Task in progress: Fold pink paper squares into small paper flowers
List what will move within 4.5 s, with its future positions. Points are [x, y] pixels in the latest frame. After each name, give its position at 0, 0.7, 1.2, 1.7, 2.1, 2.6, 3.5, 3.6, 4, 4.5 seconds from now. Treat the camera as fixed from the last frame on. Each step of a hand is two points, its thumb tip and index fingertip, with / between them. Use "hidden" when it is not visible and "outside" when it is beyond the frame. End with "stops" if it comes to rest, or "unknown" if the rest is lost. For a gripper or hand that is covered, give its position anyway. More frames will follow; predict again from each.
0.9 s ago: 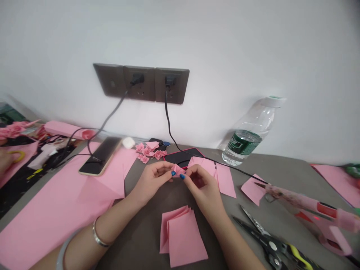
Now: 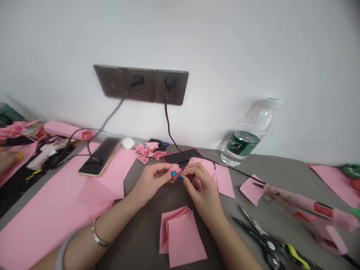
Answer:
small folded pink paper: [175, 171] [176, 172] [174, 173] [175, 173] [175, 173] [175, 176] [176, 178] [177, 178] [179, 181] [175, 174]
left hand: [177, 172]/[180, 168] [179, 174]/[182, 174] [179, 174]/[179, 175] [178, 174]/[179, 173] [177, 174]/[179, 175] [178, 176]/[176, 181] [179, 174]/[177, 170] [180, 175]/[177, 171] [182, 181]/[179, 176] [178, 170]/[175, 174]

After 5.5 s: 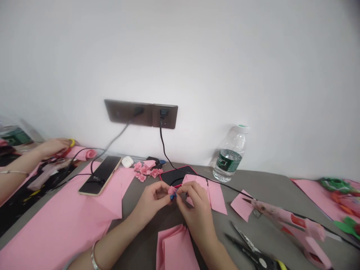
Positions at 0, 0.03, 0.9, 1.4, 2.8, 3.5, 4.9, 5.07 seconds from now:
left hand: [177, 195]/[173, 194] [177, 195]/[173, 194] [174, 189]/[172, 193] [174, 188]/[174, 193] [178, 193]/[172, 197] [172, 189]/[172, 196] stops
right hand: [181, 195]/[177, 197] [180, 194]/[177, 197] [178, 193]/[173, 196] [175, 192]/[175, 196] [175, 192]/[175, 198] [176, 197]/[175, 200] [175, 193]/[177, 197] [176, 193]/[175, 187]

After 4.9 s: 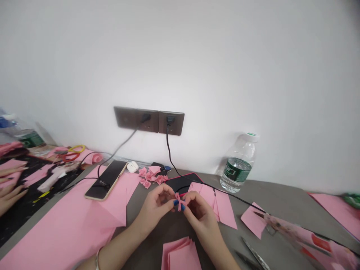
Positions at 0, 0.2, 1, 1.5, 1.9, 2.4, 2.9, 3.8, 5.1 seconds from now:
left hand: [181, 199]/[175, 198] [180, 200]/[177, 197] [180, 201]/[176, 201] [183, 208]/[177, 201] [181, 205]/[178, 202] [181, 201]/[178, 202] [180, 202]/[183, 201] [179, 201]/[181, 202] [179, 203]/[177, 199]
right hand: [182, 202]/[183, 206] [182, 202]/[181, 195] [182, 203]/[183, 201] [182, 202]/[182, 197] [183, 201]/[185, 199] [186, 200]/[185, 203] [187, 202]/[184, 205] [183, 202]/[185, 204] [185, 201]/[185, 213]

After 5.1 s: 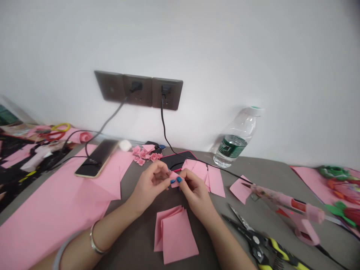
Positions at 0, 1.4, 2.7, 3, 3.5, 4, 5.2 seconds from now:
left hand: [172, 177]/[170, 174] [175, 179]/[172, 178] [173, 179]/[174, 182] [172, 181]/[174, 185] [175, 180]/[171, 180] [174, 175]/[173, 181] [173, 180]/[169, 183]

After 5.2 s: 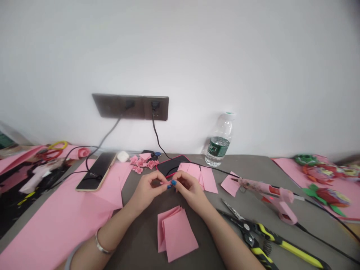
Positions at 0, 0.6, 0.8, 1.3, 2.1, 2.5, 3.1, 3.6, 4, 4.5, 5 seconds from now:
left hand: [170, 184]/[167, 187] [172, 191]/[170, 192] [171, 187]/[169, 190] [169, 184]/[160, 182] [171, 184]/[169, 183] [170, 183]/[168, 185] [170, 181]/[169, 181] [171, 184]/[169, 185] [168, 180]/[171, 177] [169, 180]/[169, 178] [170, 182]/[173, 182]

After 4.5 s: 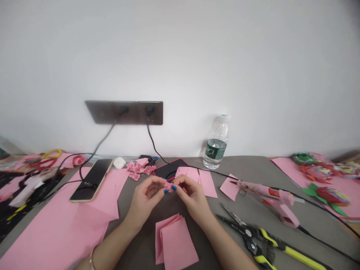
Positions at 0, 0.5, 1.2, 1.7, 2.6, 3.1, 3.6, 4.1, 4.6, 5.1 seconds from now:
left hand: [166, 187]/[166, 185] [167, 189]/[170, 188] [168, 189]/[171, 192] [169, 189]/[169, 194] [167, 188]/[168, 193] [167, 190]/[169, 194] [167, 190]/[165, 192] stops
right hand: [173, 184]/[173, 189] [173, 185]/[173, 189] [171, 186]/[173, 191] [170, 186]/[173, 192] [172, 187]/[171, 191] [173, 189]/[165, 189] [171, 188]/[166, 191] [170, 188]/[170, 190] stops

